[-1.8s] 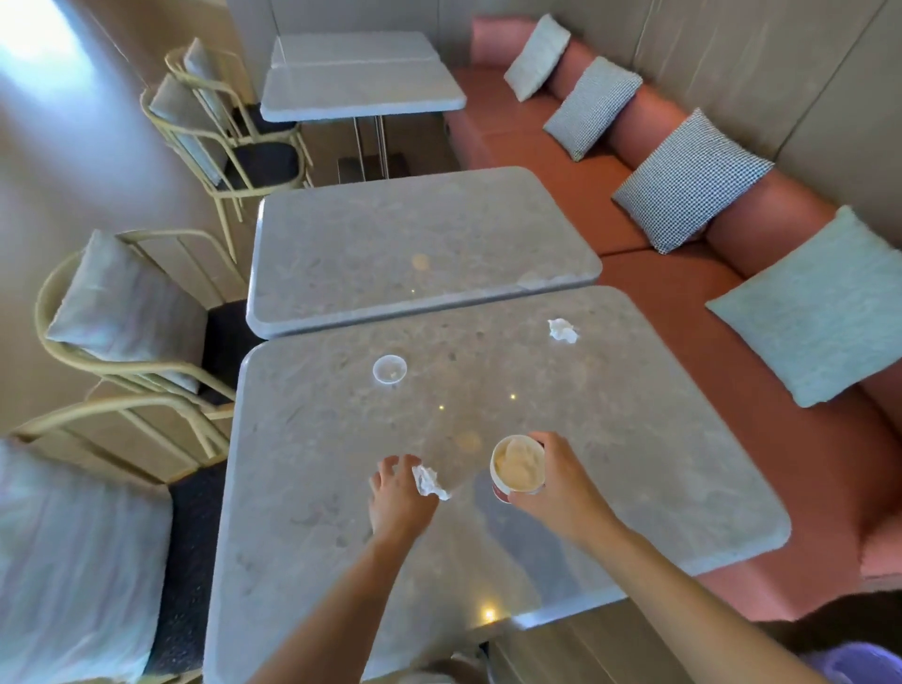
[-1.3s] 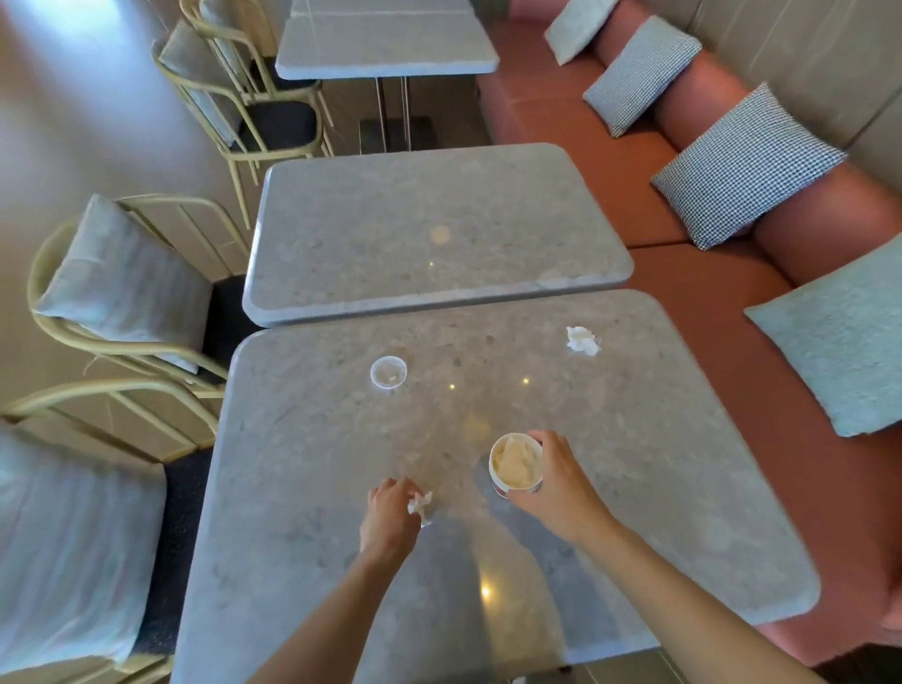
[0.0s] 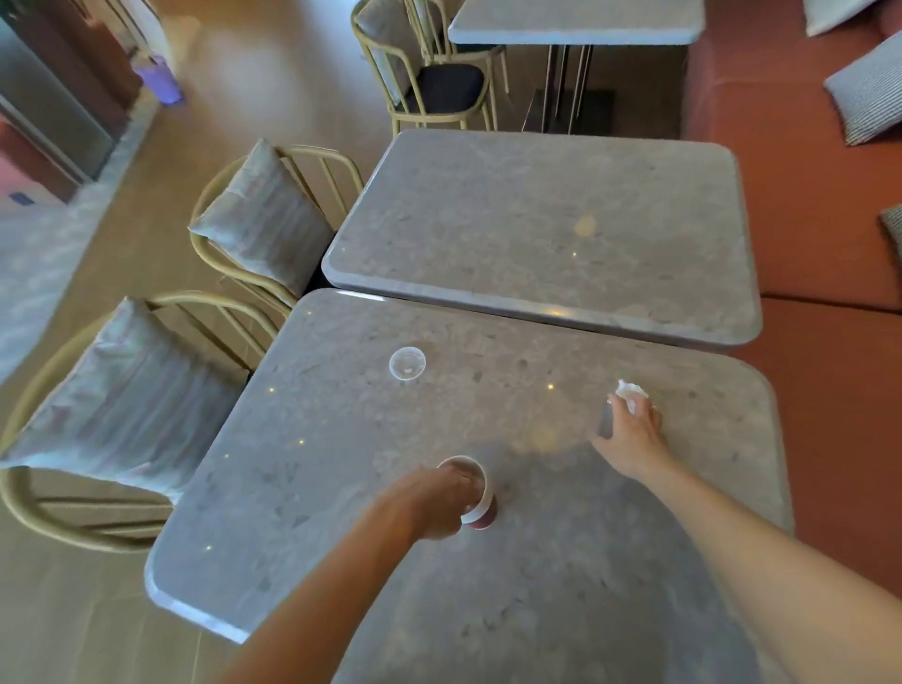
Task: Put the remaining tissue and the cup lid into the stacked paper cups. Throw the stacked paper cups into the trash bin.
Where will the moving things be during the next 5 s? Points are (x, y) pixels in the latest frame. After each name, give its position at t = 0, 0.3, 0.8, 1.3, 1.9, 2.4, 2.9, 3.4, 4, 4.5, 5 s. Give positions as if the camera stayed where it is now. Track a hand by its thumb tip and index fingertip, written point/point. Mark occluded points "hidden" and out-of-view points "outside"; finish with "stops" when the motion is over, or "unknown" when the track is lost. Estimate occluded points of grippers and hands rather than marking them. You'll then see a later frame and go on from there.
crumpled white tissue: (630, 392) (616, 402) (515, 440) (455, 492) hidden hidden hidden hidden hidden hidden hidden
clear plastic cup lid: (407, 364) (407, 364) (407, 364) (407, 364) (407, 364) (411, 367) (478, 456) (474, 488) (483, 493) stops
left hand: (439, 501)/(463, 495) (448, 508)/(470, 491) (442, 499)/(483, 484) (386, 474)/(447, 487) (394, 428)/(405, 422) (410, 406)/(416, 387) (443, 428)/(465, 438) (452, 463)/(460, 459) (460, 480)/(464, 469) (458, 480)/(465, 469) (437, 492)/(469, 466)
right hand: (589, 433)/(613, 401) (599, 437)/(610, 414) (514, 451)/(520, 440) (455, 486)/(458, 491) (473, 496)/(462, 505) (475, 486)/(469, 489) (429, 470)/(492, 410) (438, 505)/(494, 460) (477, 498)/(497, 472) (475, 495)/(489, 480) (484, 498)/(493, 482)

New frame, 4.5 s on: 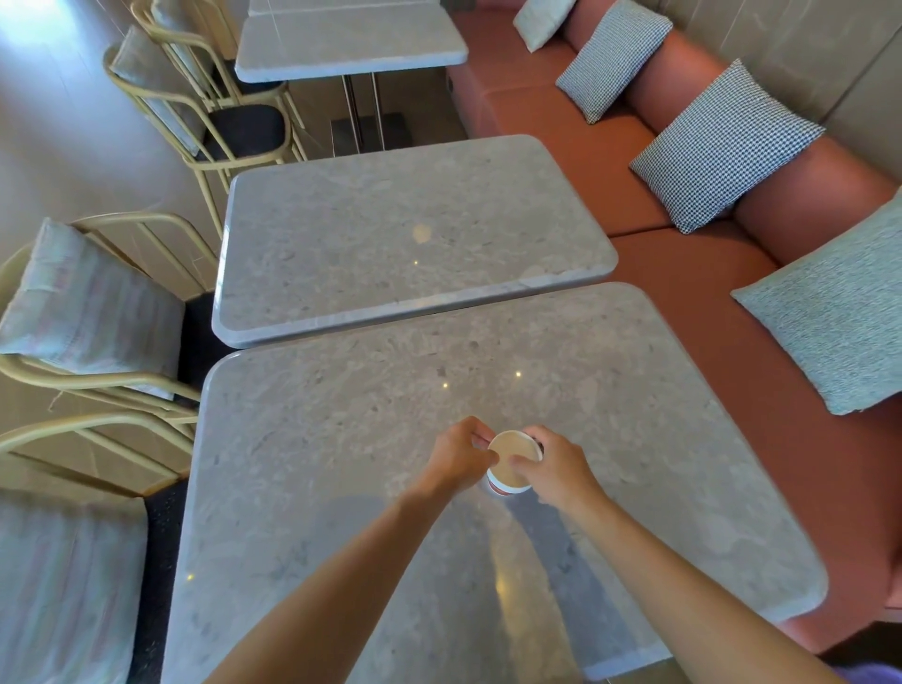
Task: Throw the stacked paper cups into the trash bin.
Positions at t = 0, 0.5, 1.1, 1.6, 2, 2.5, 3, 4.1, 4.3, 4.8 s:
stacked red and white paper cups: (510, 470) (509, 469) (587, 476) (782, 621) outside hidden hidden outside outside outside
clear plastic cup lid: (514, 458) (512, 459) (597, 475) (831, 647) outside hidden hidden hidden outside outside
left hand: (488, 458)/(493, 444) (475, 478)/(488, 443) (585, 516)/(579, 454) outside/(818, 624) outside unknown
right hand: (513, 460)/(515, 443) (522, 458)/(518, 443) (625, 462)/(612, 458) (790, 651)/(837, 617) outside unknown

